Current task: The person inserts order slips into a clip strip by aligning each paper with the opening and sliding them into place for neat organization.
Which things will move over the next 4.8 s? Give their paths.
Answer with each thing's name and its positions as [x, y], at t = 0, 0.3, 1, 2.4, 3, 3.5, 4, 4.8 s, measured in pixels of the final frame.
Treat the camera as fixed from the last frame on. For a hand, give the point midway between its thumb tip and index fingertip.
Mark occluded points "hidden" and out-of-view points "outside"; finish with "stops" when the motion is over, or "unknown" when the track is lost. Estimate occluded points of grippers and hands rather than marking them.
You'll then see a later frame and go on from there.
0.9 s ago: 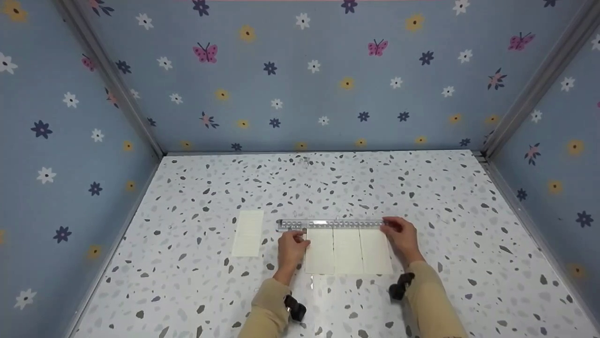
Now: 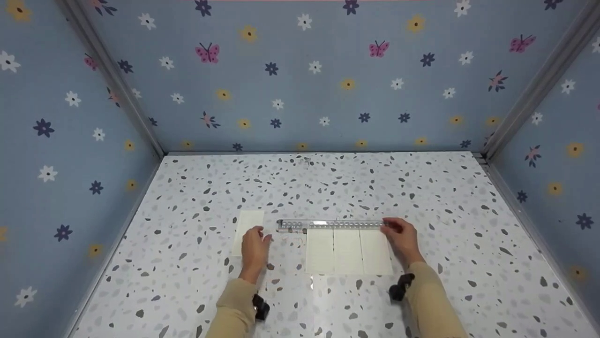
cream paper order slip: [248, 233] [248, 233] [249, 234] [248, 233] [249, 236] [253, 237] [256, 242] [265, 250]
left hand: [260, 228] [246, 226] [238, 227] [235, 227] [234, 228] [237, 230] [240, 235] [248, 244]

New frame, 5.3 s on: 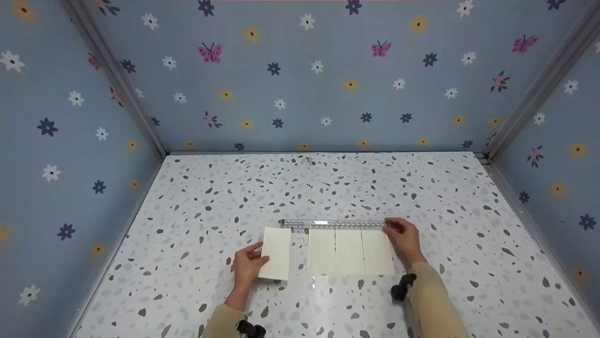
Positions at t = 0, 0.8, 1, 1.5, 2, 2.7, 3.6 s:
cream paper order slip: [275, 253] [287, 253] [289, 252] stops
left hand: [258, 246] [270, 246] [272, 245] [276, 242] [277, 240] [277, 238] [265, 222]

